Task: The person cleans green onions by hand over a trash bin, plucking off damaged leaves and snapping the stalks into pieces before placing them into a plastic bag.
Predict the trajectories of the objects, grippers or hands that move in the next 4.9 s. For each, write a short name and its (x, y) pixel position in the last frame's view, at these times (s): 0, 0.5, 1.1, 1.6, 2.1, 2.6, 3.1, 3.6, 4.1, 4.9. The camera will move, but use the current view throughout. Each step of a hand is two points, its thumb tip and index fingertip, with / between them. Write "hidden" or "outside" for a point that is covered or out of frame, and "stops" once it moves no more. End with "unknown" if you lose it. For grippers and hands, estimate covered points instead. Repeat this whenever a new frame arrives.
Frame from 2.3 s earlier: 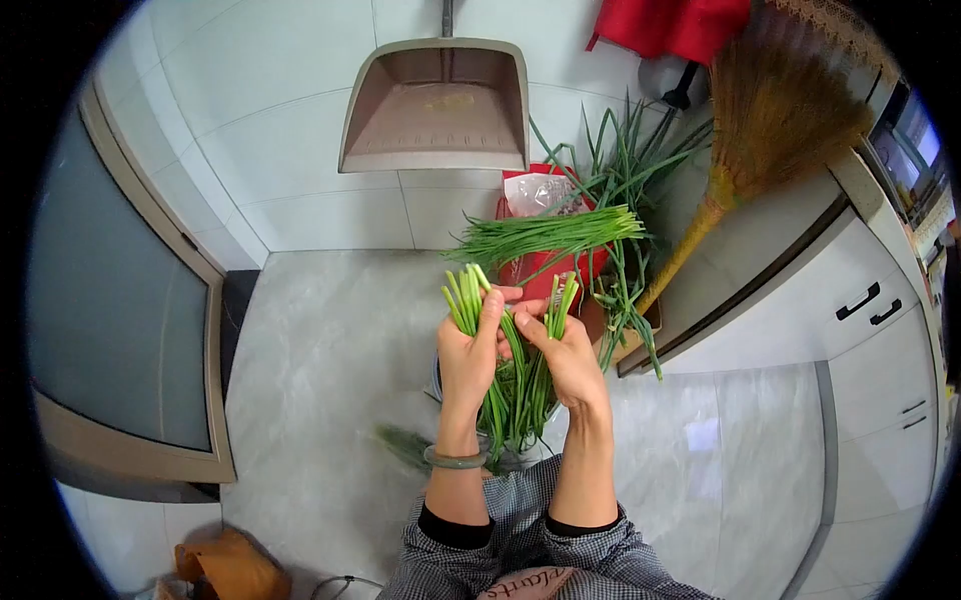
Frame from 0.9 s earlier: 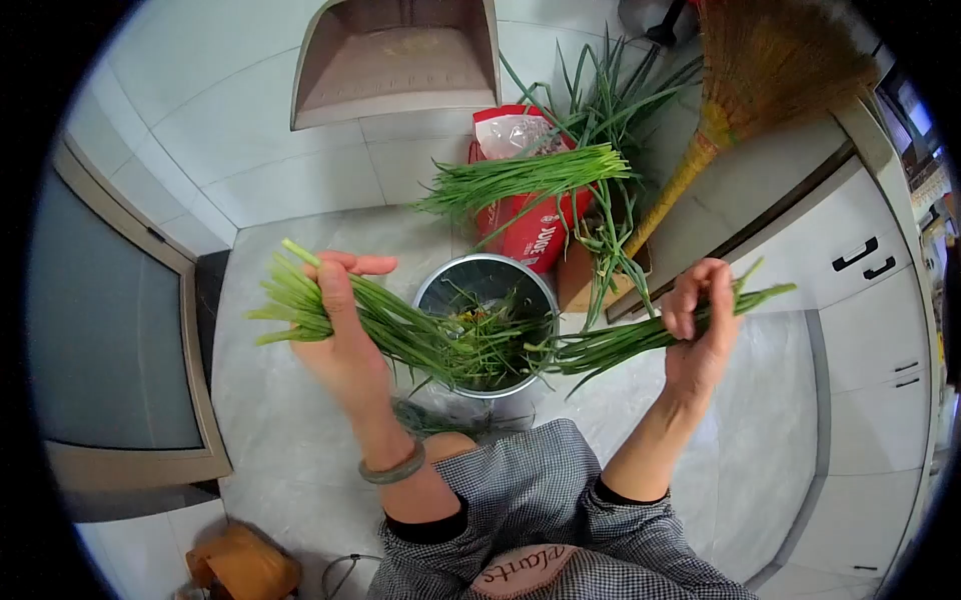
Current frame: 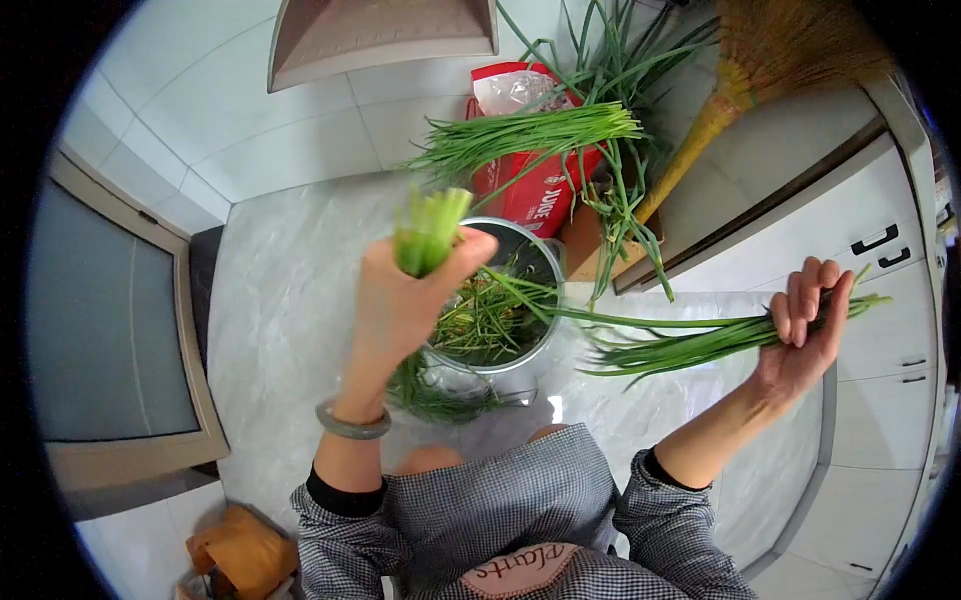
large bunch of green onions: (428, 255) (421, 194) (434, 236) (445, 243) (445, 254) (431, 230) (439, 230) (432, 241) (450, 251) (443, 244)
small bunch of green onions: (743, 333) (574, 225) (561, 252) (558, 255) (553, 240) (551, 245) (568, 248) (584, 254) stops
left hand: (487, 249)/(480, 250) (510, 155)/(502, 177) (499, 215)/(498, 215) (480, 239)/(473, 239) (473, 258)/(462, 255) (474, 218)/(476, 218) (474, 224)/(471, 231) (467, 221)/(464, 227) (488, 234)/(477, 232) (490, 246)/(488, 246)
right hand: (851, 279)/(828, 283) (479, 233)/(495, 203) (502, 246)/(488, 255) (503, 245)/(507, 243) (521, 234)/(527, 231) (490, 249)/(492, 251) (503, 252)/(506, 255) (526, 256)/(519, 258) (521, 258)/(518, 257) (531, 239)/(531, 239)

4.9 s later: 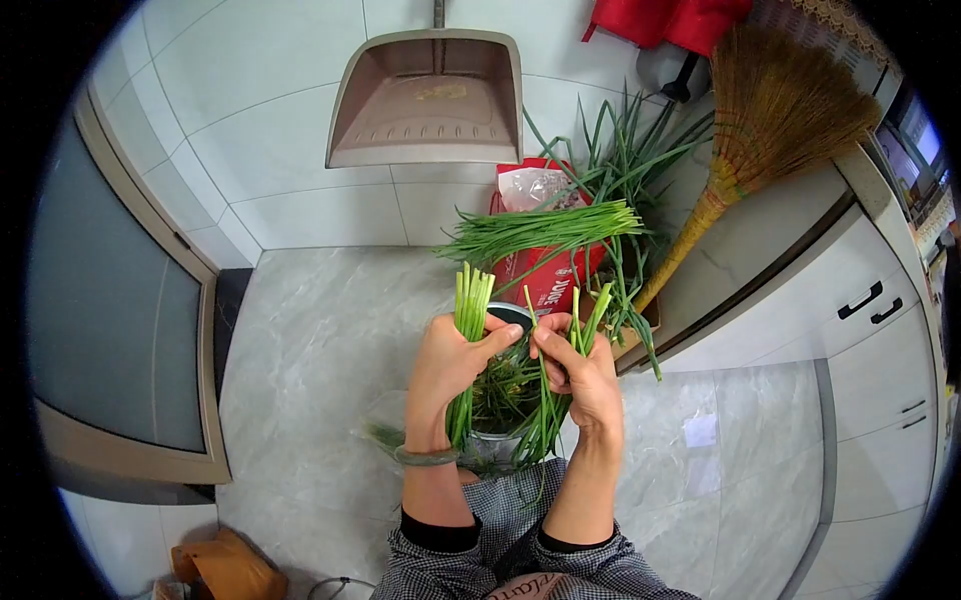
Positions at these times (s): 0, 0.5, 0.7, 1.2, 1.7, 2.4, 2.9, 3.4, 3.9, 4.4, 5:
large bunch of green onions: (470, 327) (476, 317) (466, 309) (484, 326) (467, 323) (483, 318) (439, 306) (475, 323) (475, 329) (457, 317) (450, 311)
small bunch of green onions: (578, 342) (567, 332) (564, 333) (549, 346) (603, 328) (571, 337) (567, 336) (562, 337) (569, 338) (581, 333) (581, 332)
left hand: (507, 332)/(506, 331) (509, 302)/(518, 307) (502, 290)/(505, 289) (517, 321)/(521, 316) (507, 315)/(502, 311) (498, 309)/(487, 300) (454, 296)/(444, 297) (506, 320)/(502, 317) (489, 322)/(481, 313) (486, 326)/(476, 323) (481, 301)/(475, 302)
right hand: (540, 330)/(540, 330) (519, 324)/(524, 317) (519, 335)/(528, 314) (512, 355)/(515, 317) (593, 303)/(569, 313) (527, 326)/(525, 325) (531, 331)/(527, 337) (524, 333)/(518, 328) (526, 336)/(522, 340) (532, 332)/(530, 333) (533, 330)/(528, 326)

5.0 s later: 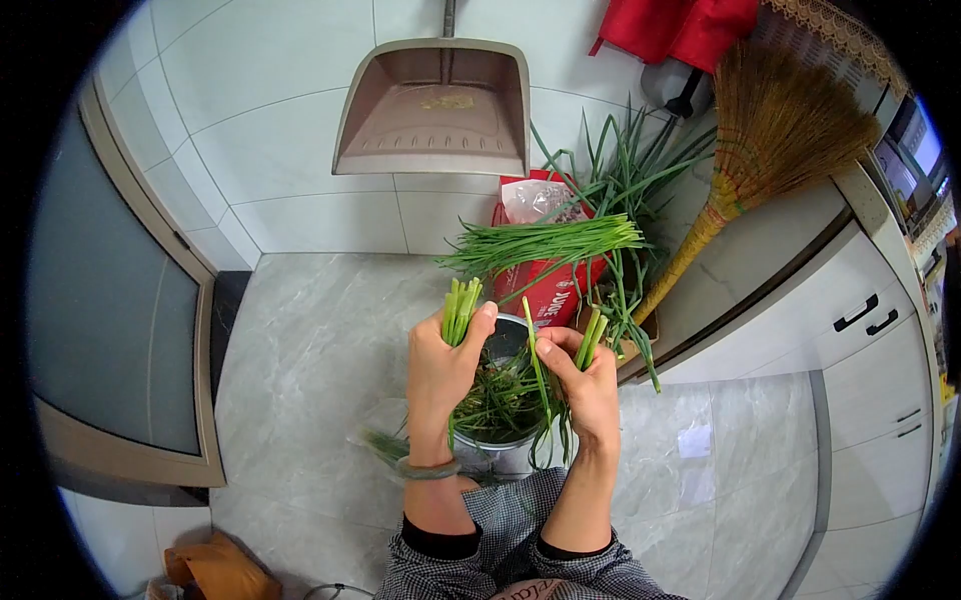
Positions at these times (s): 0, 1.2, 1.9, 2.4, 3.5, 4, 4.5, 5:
large bunch of green onions: (456, 322) (468, 324) (496, 330) (460, 326) (456, 315) (477, 329) stops
small bunch of green onions: (586, 345) (578, 351) (580, 342) (559, 338) (548, 355) (567, 358) stops
left hand: (488, 313)/(481, 314) (499, 312)/(493, 315) (531, 315)/(543, 317) (488, 316)/(495, 330) (474, 306)/(462, 306) (516, 336)/(508, 331) (507, 331)/(501, 332) (505, 326)/(499, 325)
right hand: (539, 342)/(534, 339) (528, 341)/(531, 337) (533, 334)/(537, 331) (521, 342)/(536, 351) (522, 343)/(505, 346) (536, 344)/(520, 346) (531, 347)/(526, 342) (537, 344)/(523, 350)

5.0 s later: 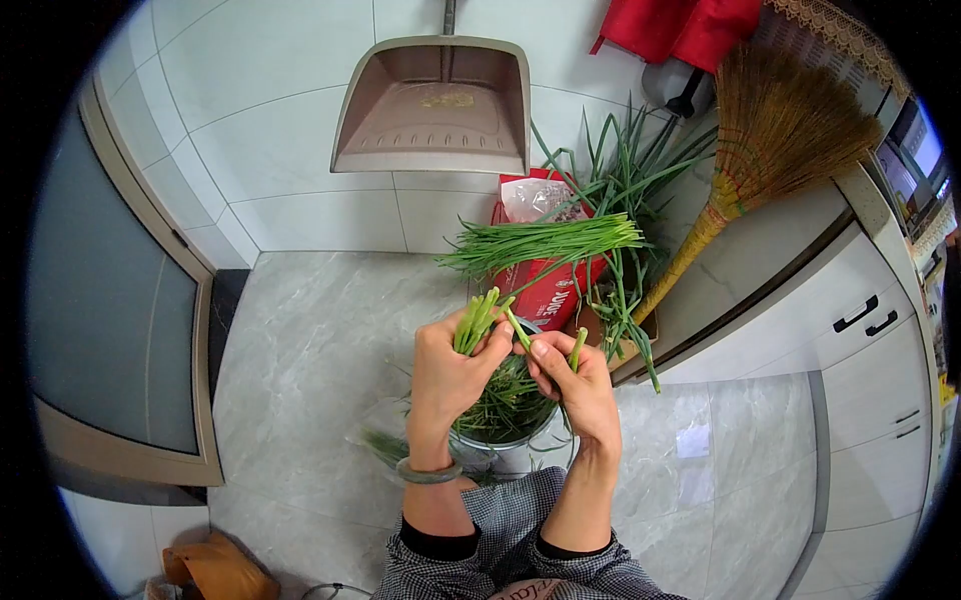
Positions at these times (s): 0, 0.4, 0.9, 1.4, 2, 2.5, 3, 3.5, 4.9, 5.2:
large bunch of green onions: (471, 330) (464, 319) (481, 324) (506, 341) (487, 338) (487, 338) (450, 341) (430, 335) (473, 324) (463, 328)
small bunch of green onions: (574, 360) (580, 353) (567, 348) (547, 363) hidden hidden hidden hidden hidden hidden
left hand: (504, 326)/(499, 325) (487, 317)/(480, 318) (518, 311)/(527, 316) (537, 343)/(531, 333) (530, 343)/(514, 336) (508, 342)/(496, 328) (483, 347)/(481, 338) (470, 335)/(468, 331) (512, 319)/(508, 312) (493, 301)/(505, 317)
right hand: (537, 344)/(522, 350) (550, 337)/(532, 346) (527, 328)/(515, 328) (517, 351)/(517, 328) (536, 338)/(528, 332) (529, 339)/(535, 332) (591, 313)/(588, 307) (507, 333)/(506, 315) (557, 325)/(539, 326) (505, 337)/(500, 331)

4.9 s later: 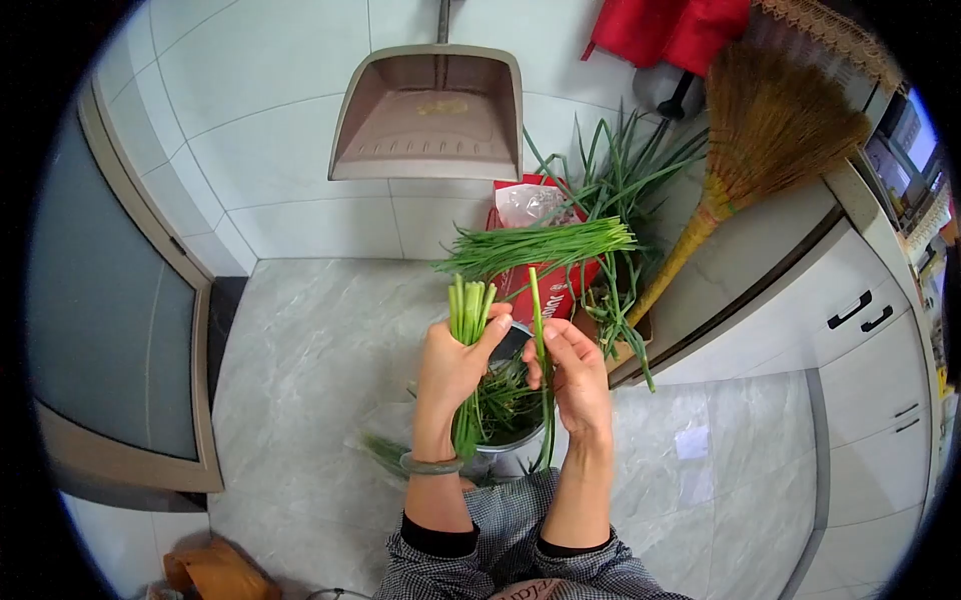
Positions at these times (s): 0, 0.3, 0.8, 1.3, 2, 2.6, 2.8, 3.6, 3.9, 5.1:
large bunch of green onions: (468, 327) (459, 330) (362, 377) (389, 384) (376, 391) (420, 355) (405, 354) (443, 352) (431, 347) (461, 348)
single green onion stalk: hidden hidden (519, 478) (514, 489) (573, 446) (538, 370) (573, 351) (483, 364) (481, 352) (498, 347)
left hand: (506, 321)/(502, 314) (488, 303)/(499, 319) (284, 338)/(312, 332) (301, 342)/(324, 339) (293, 346)/(314, 343) (450, 312)/(463, 313) (438, 319)/(441, 310) (497, 371)/(481, 321) (495, 360)/(478, 320) (489, 316)/(501, 317)
right hand: (550, 326)/(533, 328) (499, 338)/(495, 333) (571, 428)/(569, 423) (525, 485)/(520, 460) (583, 456)/(581, 455) (649, 382)/(633, 366) (604, 359)/(594, 310) (494, 365)/(499, 356) (538, 325)/(542, 323) (497, 339)/(496, 334)

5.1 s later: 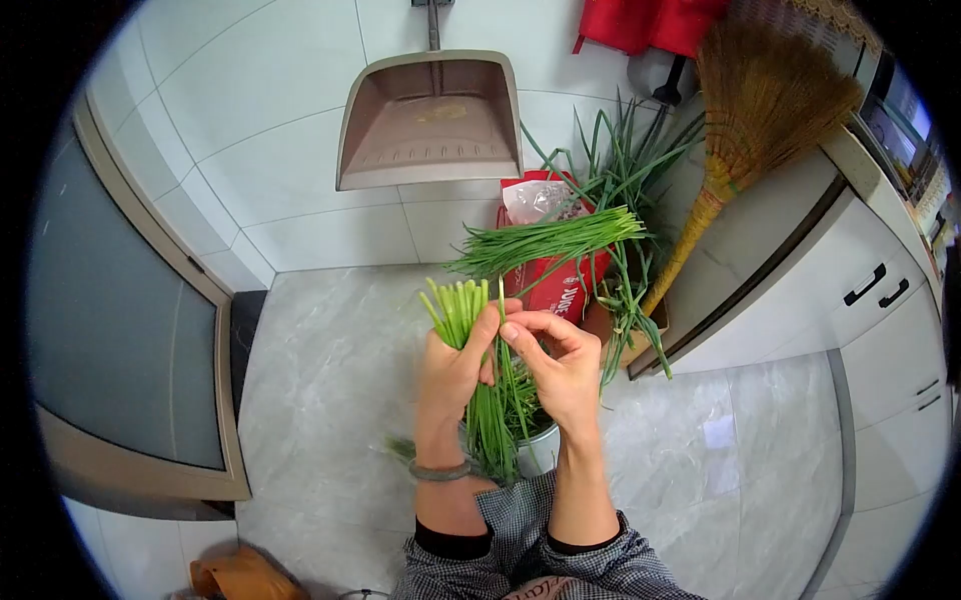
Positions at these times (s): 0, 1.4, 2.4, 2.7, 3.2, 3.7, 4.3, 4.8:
large bunch of green onions: (470, 342) (399, 357) (383, 360) (401, 344) (419, 343) (440, 345) (461, 349) (432, 340)
single green onion stalk: hidden hidden (447, 350) (459, 344) (487, 322) (502, 330) (522, 337) (645, 290)
left hand: (495, 309)/(509, 310) (326, 329)/(357, 331) (340, 328)/(377, 336) (370, 311)/(399, 312) (450, 316)/(442, 303) (475, 328)/(475, 311) (498, 338)/(501, 320) (452, 315)/(456, 303)
right hand: (503, 331)/(503, 327) (459, 374)/(461, 358) (469, 361)/(478, 347) (481, 353)/(477, 348) (525, 335)/(519, 331) (520, 345)/(519, 337) (539, 347)/(543, 338) (648, 322)/(635, 303)

